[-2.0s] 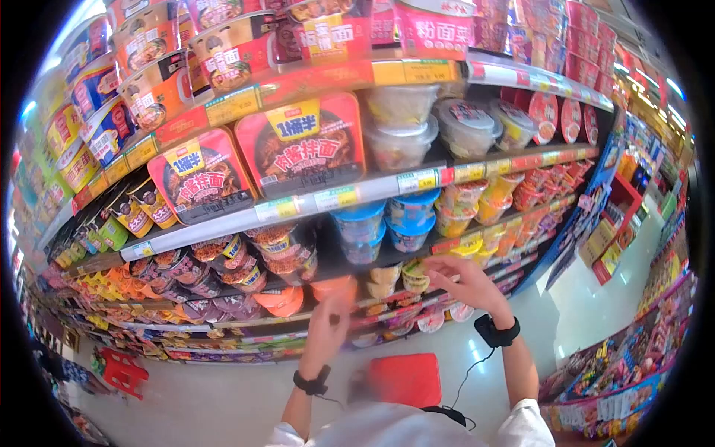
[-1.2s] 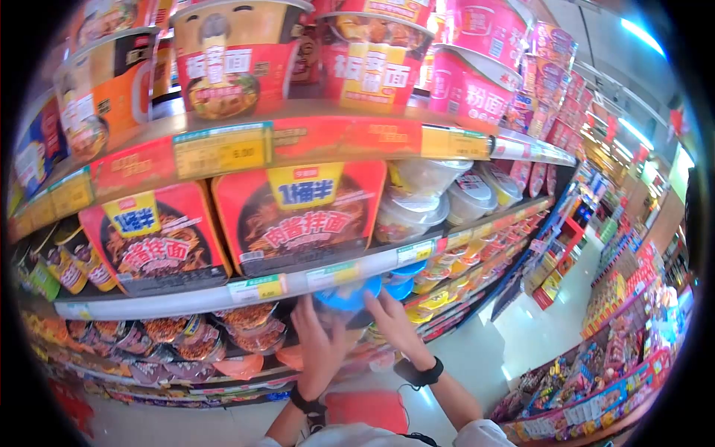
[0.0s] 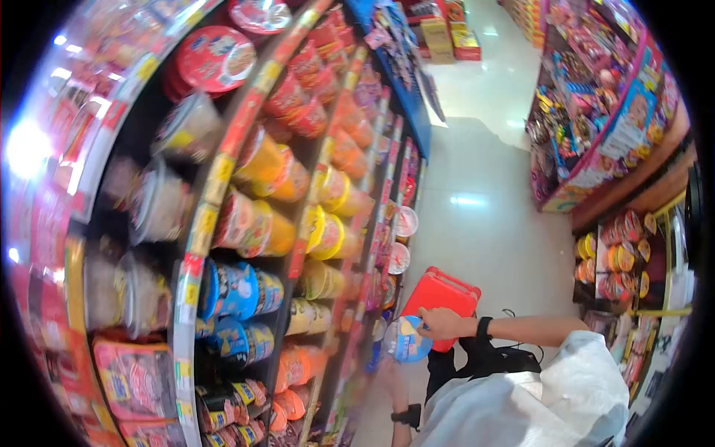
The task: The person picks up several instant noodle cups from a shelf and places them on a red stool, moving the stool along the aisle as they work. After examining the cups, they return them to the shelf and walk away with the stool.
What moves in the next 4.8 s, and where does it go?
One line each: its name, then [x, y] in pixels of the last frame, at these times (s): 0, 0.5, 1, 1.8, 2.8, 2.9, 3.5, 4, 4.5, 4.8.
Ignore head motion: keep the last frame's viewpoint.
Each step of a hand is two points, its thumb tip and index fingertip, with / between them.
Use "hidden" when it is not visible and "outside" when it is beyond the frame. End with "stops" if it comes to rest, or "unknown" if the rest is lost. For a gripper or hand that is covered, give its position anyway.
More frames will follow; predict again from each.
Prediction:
blue instant noodle cup: [408, 339] [428, 342] [419, 325] [404, 308] stops
blue instant noodle cup: [241, 341] [241, 341] [241, 341] [241, 341] [241, 341] [241, 341] [241, 343] [258, 364] [359, 350] [385, 320]
left hand: [396, 363]/[391, 361] [422, 355]/[420, 354] [404, 334]/[403, 330] [364, 327]/[361, 317] [240, 368]/[223, 371] [243, 367]/[226, 368] [241, 366]/[223, 366] [266, 402]/[247, 401] [325, 401]/[306, 387] [373, 366]/[349, 341]
right hand: [418, 329]/[422, 317] [436, 337]/[440, 333] [429, 320]/[433, 321] [474, 315]/[475, 308] [371, 339]/[361, 329] [340, 366]/[328, 352] [248, 348]/[243, 327] [270, 366]/[266, 355] [362, 355]/[366, 346] [411, 314]/[404, 297]

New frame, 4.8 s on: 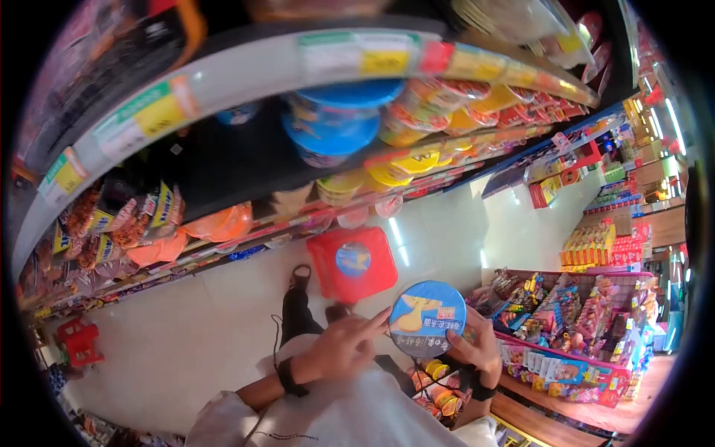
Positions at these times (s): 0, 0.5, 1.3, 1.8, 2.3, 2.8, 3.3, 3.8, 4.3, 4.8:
blue instant noodle cup: [428, 318] [396, 267] [363, 260] [357, 260] stops
blue instant noodle cup: [346, 98] [346, 98] [346, 98] [346, 98] [346, 98] [346, 98] [346, 98] [344, 103] [348, 169] [417, 323]
left hand: [368, 340]/[388, 306] [375, 286]/[372, 267] [344, 281]/[340, 261] [342, 272]/[339, 255] [307, 284]/[307, 265] [268, 278]/[268, 260] [267, 308]/[261, 285] [288, 123]/[270, 90] [276, 240]/[248, 171] [372, 353]/[365, 326]
right hand: [450, 335]/[451, 315] [419, 274]/[415, 256] [376, 265]/[384, 257] [367, 270]/[368, 264] [356, 288]/[362, 286] [355, 293]/[352, 285] [381, 232]/[373, 197] [396, 82]/[388, 68] [423, 216]/[419, 172] [453, 349]/[463, 309]

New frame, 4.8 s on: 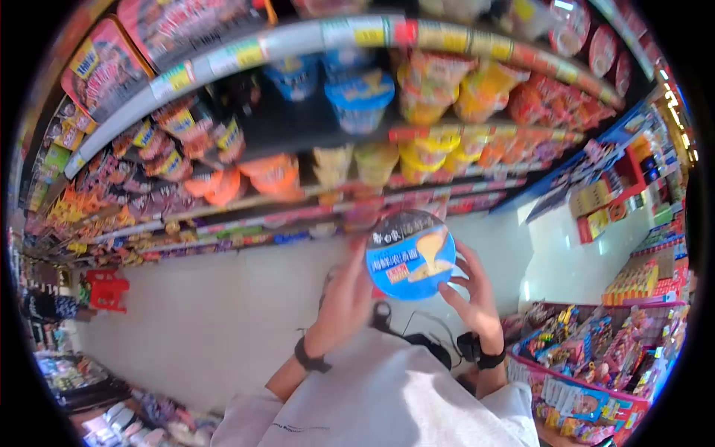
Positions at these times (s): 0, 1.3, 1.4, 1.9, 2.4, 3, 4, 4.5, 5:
blue instant noodle cup: [410, 255] [411, 273] [410, 274] [408, 277] [408, 277] hidden hidden hidden hidden
blue instant noodle cup: [360, 101] [360, 101] [360, 101] [360, 101] [360, 101] [360, 95] [424, 249] [454, 281] [422, 278]
left hand: [362, 278]/[360, 245] [402, 283]/[396, 274] [400, 290]/[397, 281] [347, 313]/[345, 303] [302, 211]/[308, 192] [331, 94]/[329, 87] [369, 257]/[375, 230] [430, 293]/[425, 282] [409, 288]/[404, 281]
right hand: [443, 290]/[454, 243] [421, 273]/[426, 267] [422, 274]/[427, 267] [416, 294]/[413, 292] [398, 247]/[392, 237] [368, 98]/[388, 92] [443, 266]/[455, 244] [464, 298]/[470, 277] [431, 288]/[437, 280]

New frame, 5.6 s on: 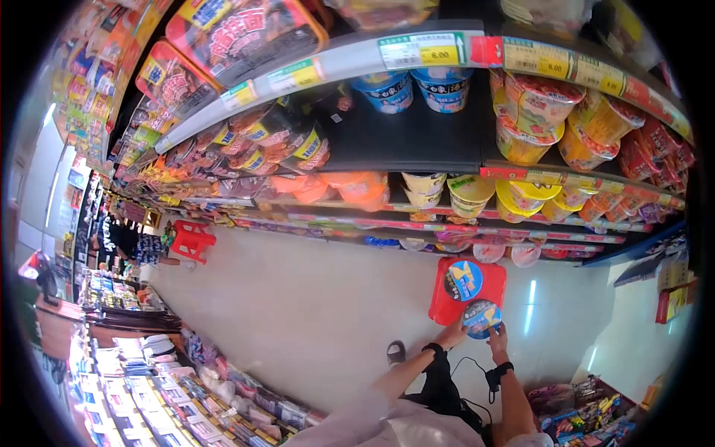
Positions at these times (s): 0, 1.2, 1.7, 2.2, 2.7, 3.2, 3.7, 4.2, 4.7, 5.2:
blue instant noodle cup: hidden [369, 94] [369, 94] [362, 97] [354, 100] [344, 103] [328, 160] [334, 273] [371, 331] [392, 342]
left hand: [469, 324]/[466, 306] [288, 304]/[291, 295] [281, 264]/[287, 253] [338, 94]/[340, 81] [348, 96]/[344, 81] [332, 118]/[312, 91] [300, 209]/[281, 164] [292, 291]/[295, 263] [330, 320]/[344, 311] [356, 328]/[371, 319]
right hand: [489, 327]/[498, 320] [311, 300]/[316, 282] [308, 202]/[319, 180] [364, 77]/[380, 67] [364, 82]/[382, 71] [366, 92]/[389, 82] [339, 179]/[366, 154] [331, 304]/[362, 292] [368, 361]/[399, 353] [400, 369]/[421, 359]

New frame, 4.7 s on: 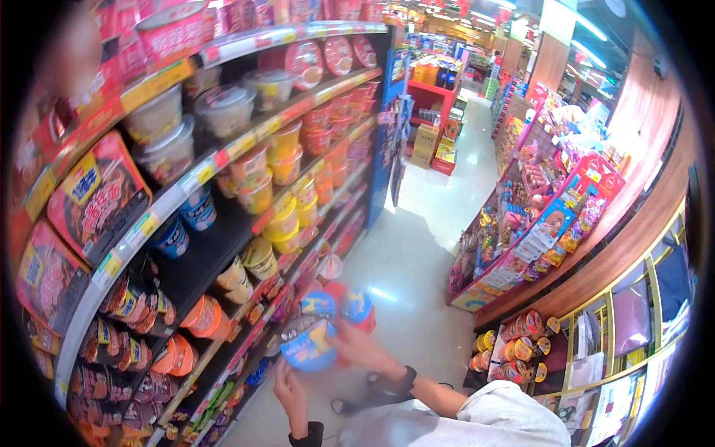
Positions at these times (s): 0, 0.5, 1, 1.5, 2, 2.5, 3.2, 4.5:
blue instant noodle cup: [309, 342] [328, 340] [315, 311] [315, 301] stops
left hand: [289, 371]/[286, 359] [306, 361]/[304, 349] [292, 313]/[292, 309] [296, 300]/[296, 297] [297, 299]/[293, 292] [291, 304]/[281, 294] [205, 306]/[191, 292] [206, 276]/[183, 255]
right hand: [327, 337]/[332, 322] [347, 328]/[347, 318] [326, 306]/[332, 300] [322, 295]/[333, 293] [327, 296]/[336, 291] [328, 303]/[325, 299] [207, 285]/[198, 265] [233, 266]/[243, 228]

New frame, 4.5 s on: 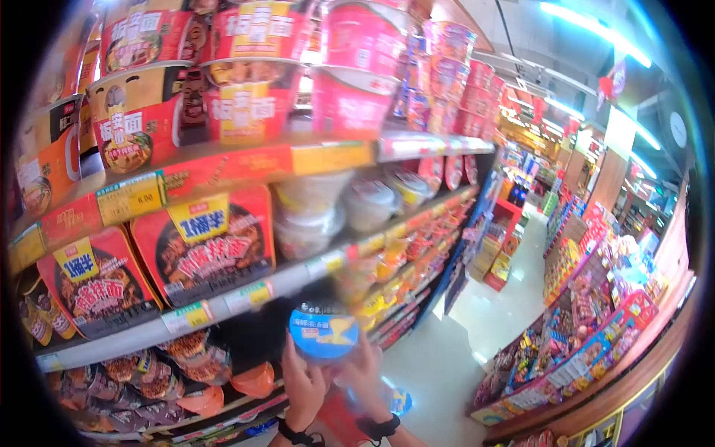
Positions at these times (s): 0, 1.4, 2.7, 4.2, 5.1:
blue instant noodle cup: [324, 332] [445, 443] [411, 392] [402, 399] [402, 399]
left hand: [310, 363]/[289, 336] outside/[412, 438] [401, 397]/[399, 396] [373, 418]/[367, 414] outside/[329, 437]
right hand: [341, 361]/[360, 328] [469, 446]/[467, 431] [422, 387]/[417, 388] [430, 386]/[431, 379] [384, 437]/[375, 432]

